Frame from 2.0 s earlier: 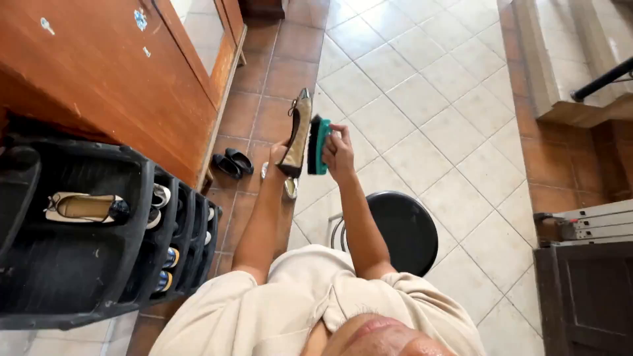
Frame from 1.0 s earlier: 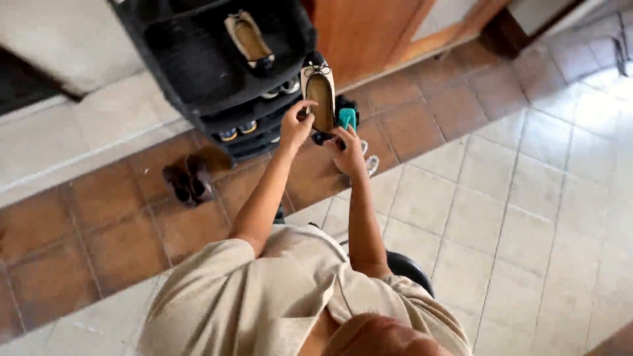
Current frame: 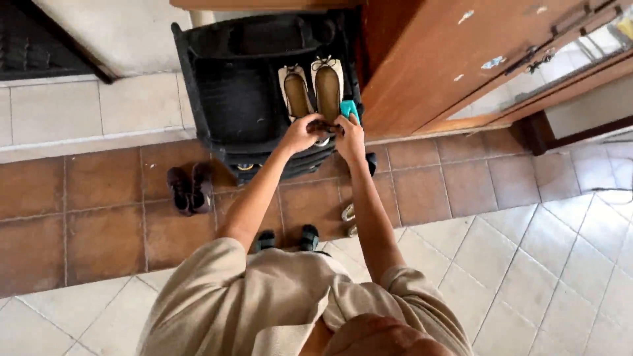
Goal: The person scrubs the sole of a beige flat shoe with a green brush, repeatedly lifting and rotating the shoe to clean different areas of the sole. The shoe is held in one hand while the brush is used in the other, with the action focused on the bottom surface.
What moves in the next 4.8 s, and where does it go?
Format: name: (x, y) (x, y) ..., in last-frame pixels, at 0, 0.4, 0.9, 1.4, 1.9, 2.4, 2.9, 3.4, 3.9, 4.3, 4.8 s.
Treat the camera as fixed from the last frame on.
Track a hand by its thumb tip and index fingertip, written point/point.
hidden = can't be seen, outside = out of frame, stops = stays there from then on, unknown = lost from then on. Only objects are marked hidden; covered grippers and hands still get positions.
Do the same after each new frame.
beige flat shoe with black toe and bow: (296, 94) (296, 94) (287, 102) (287, 101) (295, 94) (285, 98) (326, 107) (414, 164) (475, 263) (534, 299) (508, 293)
green brush with black bristles: (349, 111) (342, 99) (344, 100) (344, 102) (354, 97) (324, 107) (353, 147) (434, 232) (485, 349) outside (498, 355)
left hand: (328, 135)/(330, 121) (327, 114)/(325, 105) (326, 115)/(323, 108) (317, 116)/(322, 101) (321, 112)/(317, 114) (309, 130)/(303, 124) (329, 160)/(325, 156) (413, 224)/(412, 223) (508, 329)/(489, 322) (540, 347)/(528, 333) (490, 313)/(499, 295)
right hand: (332, 126)/(336, 124) (332, 112)/(330, 111) (333, 113)/(333, 111) (332, 113)/(331, 109) (334, 112)/(331, 93) (304, 140)/(302, 114) (326, 171)/(326, 145) (408, 235)/(427, 226) (495, 355)/outside outside outside

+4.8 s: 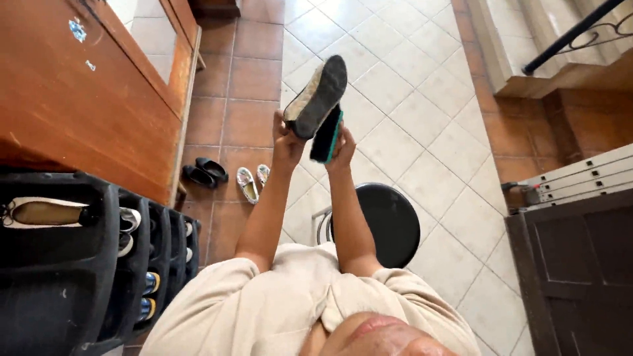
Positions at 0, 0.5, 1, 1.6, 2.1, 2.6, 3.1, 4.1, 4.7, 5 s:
beige flat shoe with black toe and bow: (316, 97) (300, 113) (300, 111) (309, 127) (311, 129) (312, 123) (310, 119) (275, 101) (269, 106) (271, 99)
green brush with black bristles: (327, 134) (315, 144) (320, 133) (330, 140) (337, 135) (333, 136) (321, 159) (316, 151) (315, 142) (317, 146)
left hand: (298, 129)/(283, 118) (279, 130)/(285, 119) (275, 127)/(282, 118) (274, 146)/(291, 130) (278, 148)/(295, 131) (282, 143)/(301, 126) (293, 142)/(302, 130) (299, 122)/(282, 107) (293, 124)/(281, 111) (296, 125)/(287, 111)
right hand: (343, 122)/(344, 140) (326, 135)/(333, 125) (333, 124)/(337, 120) (341, 128)/(346, 124) (352, 130)/(357, 126) (344, 128)/(350, 128) (327, 141)/(330, 132) (318, 148)/(326, 136) (312, 147)/(318, 137) (317, 144)/(324, 134)

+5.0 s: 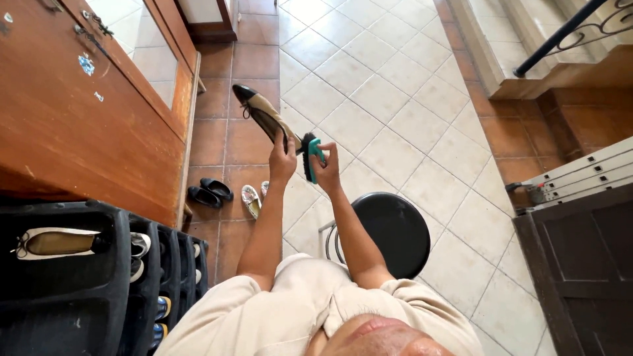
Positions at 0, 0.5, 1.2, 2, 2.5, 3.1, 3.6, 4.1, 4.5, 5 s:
beige flat shoe with black toe and bow: (265, 116) (282, 115) (289, 123) (311, 132) (321, 141) (309, 142) (309, 145) (313, 148) (319, 150) (303, 139)
green brush with black bristles: (313, 157) (311, 161) (318, 155) (329, 155) (335, 158) (327, 161) (328, 153) (337, 153) (343, 154) (333, 170)
left hand: (291, 138)/(281, 126) (299, 145)/(294, 132) (304, 154)/(300, 139) (315, 166)/(318, 150) (318, 179)/(326, 162) (308, 178)/(309, 146) (315, 179)/(309, 145) (316, 183)/(319, 154) (320, 184)/(325, 156) (320, 168)/(304, 136)
right hand: (313, 155)/(319, 146) (313, 157)/(319, 149) (321, 151)/(328, 143) (333, 146)/(341, 141) (337, 150)/(345, 144) (329, 153)/(337, 144) (333, 147)/(343, 142) (344, 147)/(353, 141) (348, 149)/(357, 143) (334, 163)/(340, 153)

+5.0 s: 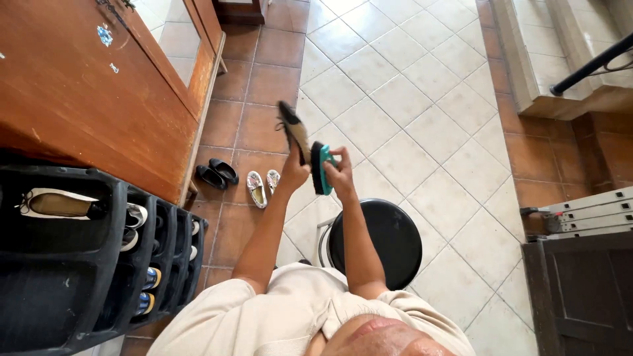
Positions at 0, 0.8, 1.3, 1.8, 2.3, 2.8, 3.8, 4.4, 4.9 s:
beige flat shoe with black toe and bow: (295, 133) (267, 124) (248, 125) (240, 127) (232, 124) (219, 115) (210, 106) (207, 116) (197, 118)
green brush with black bristles: (321, 168) (317, 157) (302, 146) (288, 145) (278, 151) (267, 159) (250, 139) (237, 152) (232, 144)
left hand: (308, 164)/(296, 129) (284, 141)/(258, 125) (264, 132)/(237, 123) (261, 132)/(227, 128) (259, 129)/(219, 122) (241, 128)/(203, 117) (226, 131)/(199, 116) (217, 140)/(196, 120) (209, 147)/(186, 123)
right hand: (323, 162)/(331, 152) (321, 151)/(330, 143) (308, 141)/(318, 133) (295, 139)/(305, 134) (284, 143)/(292, 136) (273, 148)/(278, 136) (261, 133)/(266, 126) (246, 143)/(248, 132) (241, 138)/(243, 128)

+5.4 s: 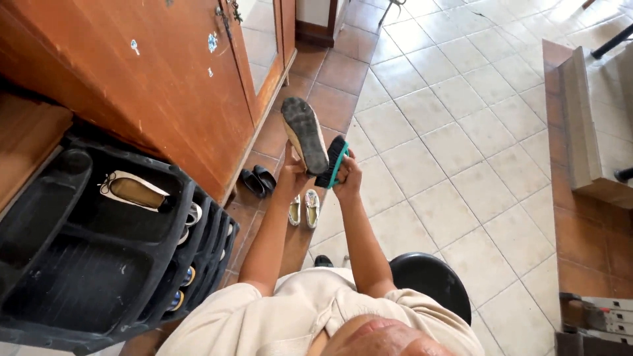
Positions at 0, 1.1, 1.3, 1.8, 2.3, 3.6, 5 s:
beige flat shoe with black toe and bow: (305, 135) (310, 121) (303, 120) (270, 129) (261, 134) (242, 199) outside
green brush with black bristles: (332, 161) (336, 140) (333, 150) (320, 137) (319, 141) (263, 184) (199, 311)
left hand: (308, 165)/(291, 136) (311, 154)/(295, 120) (305, 144)/(291, 118) (286, 136)/(254, 132) (290, 133)/(254, 133) (274, 208)/(242, 192) (186, 345)/(193, 334)
right hand: (342, 157)/(349, 151) (343, 133)/(344, 125) (339, 140)/(341, 128) (327, 130)/(333, 122) (321, 132)/(328, 121) (260, 180)/(257, 164) (191, 315)/(181, 305)

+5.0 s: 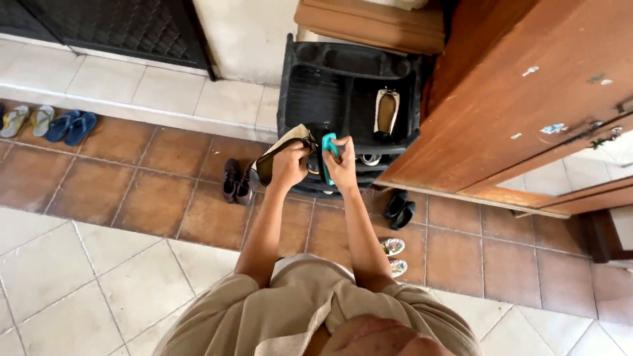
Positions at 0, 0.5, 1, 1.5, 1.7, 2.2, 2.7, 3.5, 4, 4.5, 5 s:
beige flat shoe with black toe and bow: (283, 151) (242, 161) (198, 174) (173, 144) (157, 137) (131, 160) (118, 194) (126, 204) (137, 192) (139, 183) (138, 187)
green brush with black bristles: (328, 156) (294, 151) (246, 160) (206, 150) (196, 159) (197, 158) (189, 167) (191, 173) (194, 161) (198, 161) (210, 167)
left hand: (305, 154)/(312, 156) (267, 164)/(275, 161) (223, 175)/(231, 174) (186, 151)/(183, 146) (168, 148)/(157, 143) (139, 165)/(117, 167) (115, 207)/(95, 207) (118, 217)/(108, 206) (124, 212)/(115, 199) (130, 198)/(127, 181) (133, 202)/(131, 185)
right hand: (325, 151)/(333, 142) (294, 142)/(302, 134) (240, 157)/(242, 144) (202, 149)/(206, 135) (194, 156)/(197, 144) (194, 154)/(196, 143) (186, 160)/(189, 150) (187, 161)/(190, 152) (194, 148)/(198, 140) (195, 149)/(199, 141) (204, 152)/(204, 142)

